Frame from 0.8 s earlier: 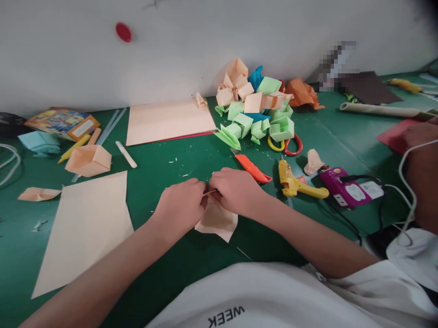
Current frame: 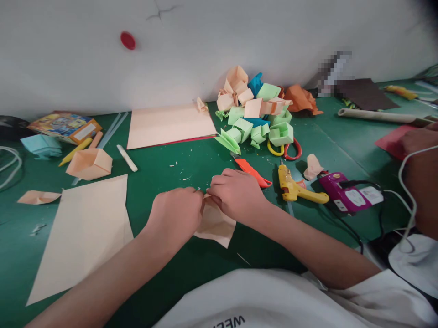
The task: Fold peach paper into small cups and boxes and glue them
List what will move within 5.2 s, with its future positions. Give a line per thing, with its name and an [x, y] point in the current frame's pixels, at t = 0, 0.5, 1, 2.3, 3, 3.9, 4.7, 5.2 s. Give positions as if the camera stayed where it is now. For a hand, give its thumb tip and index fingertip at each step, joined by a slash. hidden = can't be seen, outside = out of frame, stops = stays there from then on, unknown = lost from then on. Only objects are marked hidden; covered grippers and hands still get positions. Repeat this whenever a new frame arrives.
small peach paper cup: [216, 221] [213, 223] [209, 219] [208, 208] [203, 192] [201, 190] [199, 180] [202, 181]
left hand: [198, 199]/[193, 211] [196, 198]/[192, 212] [186, 202]/[188, 213] [188, 195]/[183, 212] [182, 185]/[177, 201] [182, 178]/[174, 194] [192, 181]/[185, 187] [197, 178]/[197, 182]
right hand: [212, 194]/[213, 199] [211, 196]/[212, 200] [212, 195]/[213, 200] [213, 188]/[205, 182] [223, 184]/[212, 166] [218, 188]/[208, 170] [213, 187]/[214, 159] [222, 181]/[229, 189]

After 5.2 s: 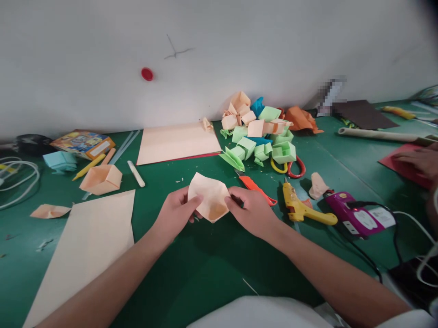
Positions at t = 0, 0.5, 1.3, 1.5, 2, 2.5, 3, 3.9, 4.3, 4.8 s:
small peach paper cup: [209, 198] [209, 208] [213, 207] [212, 205] [216, 211] [218, 208] [216, 212] [222, 214] [223, 210] [225, 204]
right hand: [229, 198]/[236, 207] [228, 205]/[223, 209] [229, 204]/[230, 207] [226, 201]/[226, 202] [228, 206]/[219, 207] [230, 199]/[220, 200] [225, 204]/[223, 205] [228, 204]/[228, 207] [230, 203]/[232, 206] [237, 201]/[243, 203]

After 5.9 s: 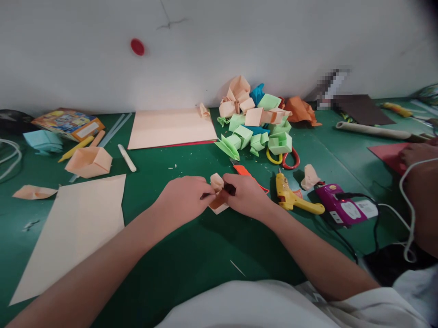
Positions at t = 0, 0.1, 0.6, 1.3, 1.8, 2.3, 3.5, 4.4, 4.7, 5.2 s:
small peach paper cup: [218, 195] [218, 195] [218, 197] [218, 201] [216, 200] [214, 204] [214, 196] [212, 202] [212, 205] [214, 206]
left hand: [213, 194]/[208, 205] [213, 190]/[210, 199] [213, 190]/[206, 183] [212, 196]/[209, 199] [205, 196]/[202, 202] [202, 198]/[208, 200] [213, 189]/[208, 191] [204, 196]/[210, 197] [202, 198]/[209, 202] [213, 199]/[207, 205]
right hand: [226, 194]/[233, 193] [226, 194]/[232, 193] [228, 197]/[226, 196] [229, 197]/[220, 195] [229, 197]/[221, 195] [223, 197]/[225, 200] [218, 191]/[228, 196] [224, 199]/[221, 199] [223, 201]/[220, 201] [226, 201]/[218, 204]

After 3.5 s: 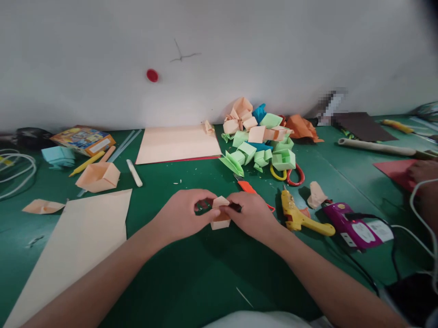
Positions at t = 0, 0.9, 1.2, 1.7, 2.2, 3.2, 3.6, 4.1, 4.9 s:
small peach paper cup: [220, 213] [218, 220] [219, 223] [220, 224] [221, 224] [220, 211] [221, 219] [220, 217] [218, 212]
left hand: [219, 207]/[215, 208] [210, 214]/[216, 214] [209, 216]/[215, 220] [219, 216]/[214, 223] [215, 218]/[214, 225] [209, 202]/[226, 197] [211, 210]/[228, 199] [214, 204]/[222, 197] [208, 203]/[215, 199]
right hand: [224, 207]/[235, 214] [231, 216]/[228, 217] [230, 219]/[226, 220] [233, 219]/[224, 223] [229, 220]/[226, 220] [224, 207]/[214, 195] [222, 219]/[211, 204] [222, 214]/[212, 209] [222, 219]/[210, 205]

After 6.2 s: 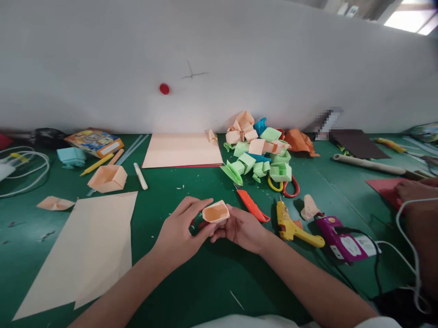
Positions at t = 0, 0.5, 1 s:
small peach paper cup: [216, 213] [209, 223] [200, 232]
left hand: [209, 222]/[212, 202] [205, 233]/[209, 206] [207, 238]/[198, 205]
right hand: [225, 203]/[210, 220] [220, 215]/[204, 228] [209, 236]/[194, 232]

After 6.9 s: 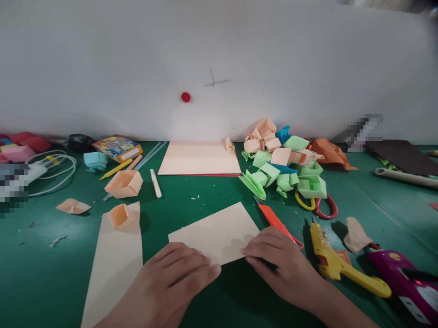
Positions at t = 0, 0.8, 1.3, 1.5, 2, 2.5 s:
peach paper sheet: [214, 240] [221, 250] [221, 248] stops
left hand: [194, 278]/[219, 272] [181, 257]/[202, 245] [185, 271]/[224, 260] [185, 269]/[222, 257] stops
right hand: [250, 255]/[242, 255] [257, 246]/[245, 227] [259, 243]/[245, 224] [263, 246]/[238, 238] [248, 270]/[224, 252] [248, 266]/[223, 250]

